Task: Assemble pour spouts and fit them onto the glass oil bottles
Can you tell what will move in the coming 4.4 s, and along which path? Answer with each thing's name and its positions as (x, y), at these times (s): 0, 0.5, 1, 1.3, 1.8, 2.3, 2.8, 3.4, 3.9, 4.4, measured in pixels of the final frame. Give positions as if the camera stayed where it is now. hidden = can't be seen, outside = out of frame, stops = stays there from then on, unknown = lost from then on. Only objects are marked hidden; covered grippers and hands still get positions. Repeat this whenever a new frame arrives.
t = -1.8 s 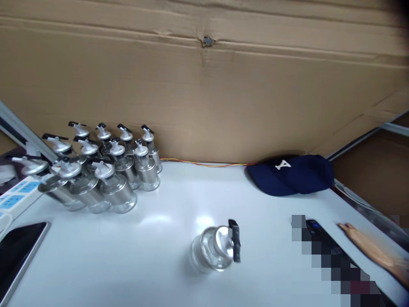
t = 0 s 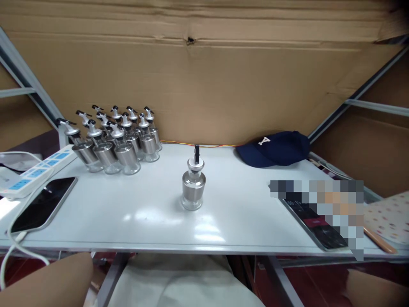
glass oil bottle with steel sleeve: (193, 189) (193, 189) (193, 189) (194, 187) (194, 195) (193, 198) (192, 197) (195, 200) (196, 201) (196, 205)
silver pour spout with black lever: (196, 160) (196, 160) (196, 160) (198, 157) (199, 164) (199, 169) (202, 173) (203, 164) (204, 169) (203, 181)

